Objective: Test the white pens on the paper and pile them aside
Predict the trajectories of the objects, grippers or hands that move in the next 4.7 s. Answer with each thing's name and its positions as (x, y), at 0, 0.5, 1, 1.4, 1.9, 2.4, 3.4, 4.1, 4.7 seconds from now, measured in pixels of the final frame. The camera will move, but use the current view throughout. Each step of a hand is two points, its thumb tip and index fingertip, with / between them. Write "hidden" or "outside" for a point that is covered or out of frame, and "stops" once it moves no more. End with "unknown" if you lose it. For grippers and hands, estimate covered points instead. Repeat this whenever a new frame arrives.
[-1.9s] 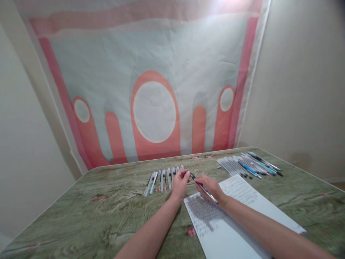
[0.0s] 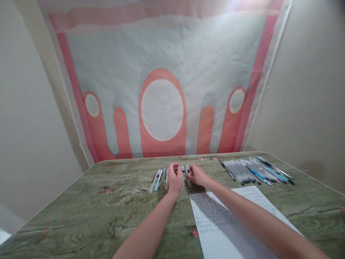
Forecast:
white pen: (189, 176) (190, 177) (193, 178) (197, 176) (199, 177) (214, 162) (177, 166) (184, 167) (179, 168)
left hand: (181, 167)/(180, 165) (181, 168)/(180, 166) (182, 168)/(180, 166) (195, 172)/(194, 171) (177, 162)/(177, 163) (197, 177)/(200, 174) (181, 166)/(183, 167) (189, 169)/(193, 168) (178, 164)/(181, 163)
right hand: (189, 176)/(191, 171) (190, 180)/(190, 177) (193, 180)/(193, 178) (197, 179)/(196, 180) (197, 176)/(196, 179) (213, 160)/(210, 161) (191, 186)/(188, 181) (197, 174)/(198, 175) (191, 170)/(194, 171)

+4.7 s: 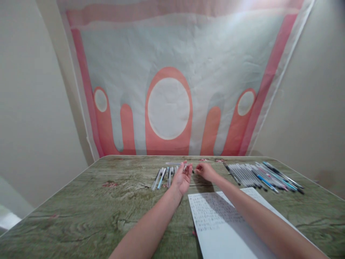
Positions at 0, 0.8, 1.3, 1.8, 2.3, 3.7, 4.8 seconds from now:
white pen: (184, 168) (190, 173) (192, 174) (193, 174) (193, 174) (194, 173) (196, 173)
left hand: (183, 164)/(186, 162) (195, 172)/(195, 172) (199, 175)/(198, 173) (201, 175)/(200, 173) (202, 176)/(201, 174) stops
right hand: (196, 170)/(198, 171) (205, 173)/(202, 171) (210, 176)/(207, 174) (209, 177)/(206, 175) (209, 177)/(207, 175) (209, 178)/(207, 178) (210, 177)/(209, 181)

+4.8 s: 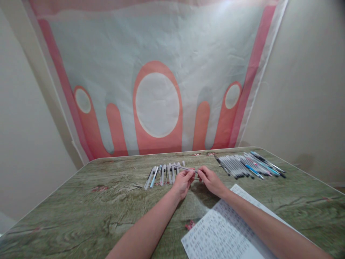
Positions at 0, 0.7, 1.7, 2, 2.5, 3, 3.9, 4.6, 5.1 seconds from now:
handwritten paper sheet: (238, 232) (238, 232) (238, 227) (237, 223) (235, 206) (235, 190) stops
white pen: (187, 169) (200, 176) (227, 177) (231, 190) (225, 169) (230, 171) (230, 185) (231, 185) (233, 181)
left hand: (194, 171)/(194, 170) (203, 178)/(205, 183) (206, 201)/(200, 180) (205, 197)/(199, 179) (206, 192)/(203, 178) (206, 195)/(205, 184) unknown
right hand: (199, 172)/(199, 176) (201, 175)/(196, 167) (220, 176)/(216, 171) (224, 192)/(219, 181) (223, 170)/(216, 167) (219, 169)/(214, 167) (220, 188)/(223, 191) (221, 188)/(224, 191) (222, 185)/(224, 189)

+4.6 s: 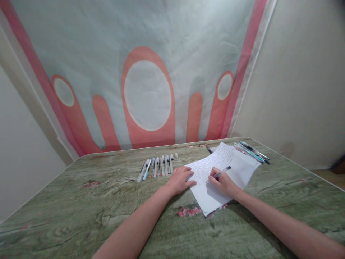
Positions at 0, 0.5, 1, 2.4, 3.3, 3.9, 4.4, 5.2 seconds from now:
handwritten paper sheet: (222, 176) (222, 176) (213, 174) (223, 182) stops
white pen: (219, 173) (220, 170) (206, 155) (204, 162) (198, 164) (199, 167) stops
left hand: (196, 184)/(195, 174) (196, 184)/(195, 174) (195, 186)/(195, 176) (180, 158)/(180, 157) (182, 154)/(185, 156) (184, 157)/(187, 159) stops
right hand: (210, 177)/(212, 180) (211, 174)/(213, 177) (201, 149)/(202, 151) (199, 152)/(199, 153) (191, 162)/(189, 157) (190, 164)/(189, 162) stops

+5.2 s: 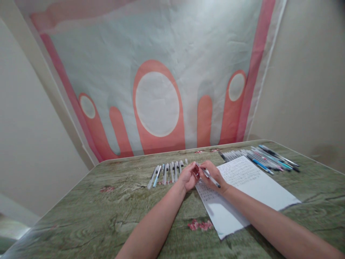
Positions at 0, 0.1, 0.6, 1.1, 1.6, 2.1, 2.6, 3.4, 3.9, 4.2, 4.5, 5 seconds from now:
handwritten paper sheet: (240, 193) (240, 193) (240, 193) (240, 193) (240, 193) (240, 193) (240, 193) (229, 203) (228, 209) stops
white pen: (209, 176) (209, 175) (214, 171) (211, 171) (207, 175) (206, 173) (214, 161) (210, 158) (211, 162) (209, 159) (213, 158) (218, 164)
white pen: (181, 166) (181, 166) (181, 166) (181, 166) (181, 166) (181, 166) (181, 166) (181, 166) (181, 166) (181, 166) (181, 166) (178, 173)
clear pen cap: (187, 161) (187, 161) (190, 158) (194, 155) (193, 161) (196, 163) (203, 152) (201, 156) (196, 158) stops
left hand: (196, 162)/(197, 164) (194, 159)/(195, 161) (189, 159)/(188, 160) (193, 155)/(193, 155) (193, 158)/(191, 159) (196, 160)/(194, 161) (208, 175)/(202, 167) (219, 222)/(209, 193) (207, 206)/(201, 198) (208, 207)/(202, 196) (209, 211)/(203, 195) (206, 206)/(201, 199)
right hand: (201, 171)/(200, 170) (202, 169)/(200, 168) (204, 165)/(201, 164) (204, 168)/(201, 164) (201, 172)/(199, 171) (201, 171)/(199, 171) (210, 159)/(207, 157) (209, 164)/(212, 163) (179, 167)/(181, 167) (202, 157)/(200, 156) (217, 155)/(216, 155) (180, 168)/(183, 166)

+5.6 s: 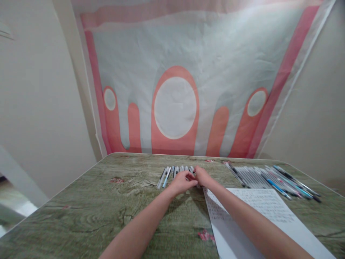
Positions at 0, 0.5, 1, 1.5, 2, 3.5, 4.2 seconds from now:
white pen: (193, 173) (194, 173) (194, 174) (197, 175) (184, 167) (183, 165) (187, 168)
thin pen refill: hidden hidden hidden hidden (202, 184) (221, 196) hidden
left hand: (197, 182)/(195, 180) (192, 178)/(191, 174) (190, 175)/(189, 173) (196, 175)/(195, 177) (181, 163)/(182, 166) (177, 165)/(179, 167) (180, 167)/(182, 169)
right hand: (192, 178)/(194, 172) (193, 181)/(196, 178) (197, 183)/(197, 178) (199, 181)/(198, 180) (207, 186)/(204, 187) (203, 173)/(198, 170) (201, 176)/(199, 177)

